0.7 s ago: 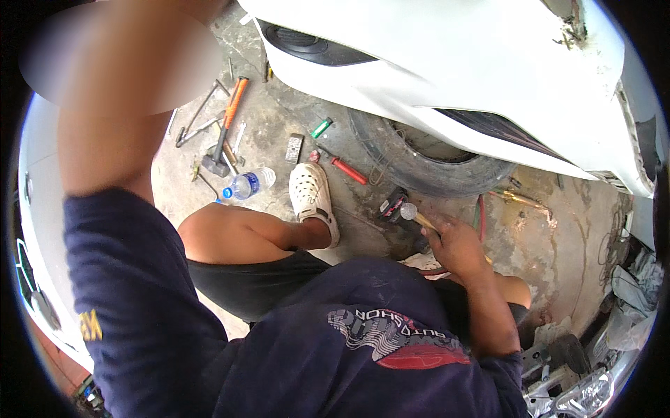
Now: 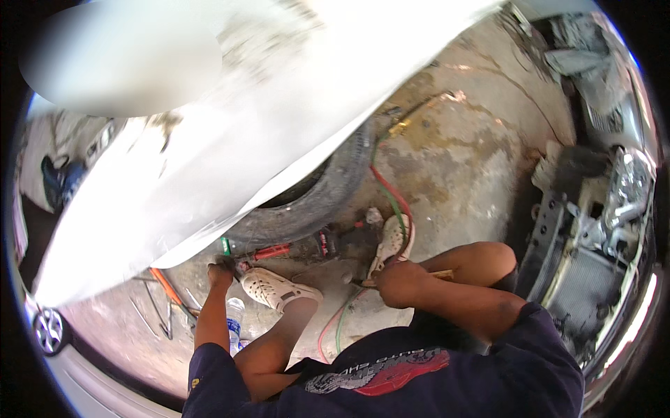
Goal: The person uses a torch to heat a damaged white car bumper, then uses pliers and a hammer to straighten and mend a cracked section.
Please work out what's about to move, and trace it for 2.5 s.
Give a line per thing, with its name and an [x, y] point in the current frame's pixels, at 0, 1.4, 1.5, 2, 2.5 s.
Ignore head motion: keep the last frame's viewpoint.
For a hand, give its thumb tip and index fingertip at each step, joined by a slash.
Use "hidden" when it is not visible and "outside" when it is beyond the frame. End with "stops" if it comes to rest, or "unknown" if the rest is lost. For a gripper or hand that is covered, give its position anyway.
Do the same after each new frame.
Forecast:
ball-peen hammer with wooden handle: [373, 282] [600, 209] [609, 183] hidden hidden
small metal dolly block: [225, 262] [374, 376] [359, 365] [484, 380] [587, 309]
left hand: [234, 263]/[225, 263] [392, 373]/[394, 360] [393, 363]/[382, 343] [524, 375]/[464, 346] [616, 283]/[556, 267]
right hand: [390, 292]/[389, 285] [607, 226]/[600, 210] [617, 212]/[606, 204] unknown

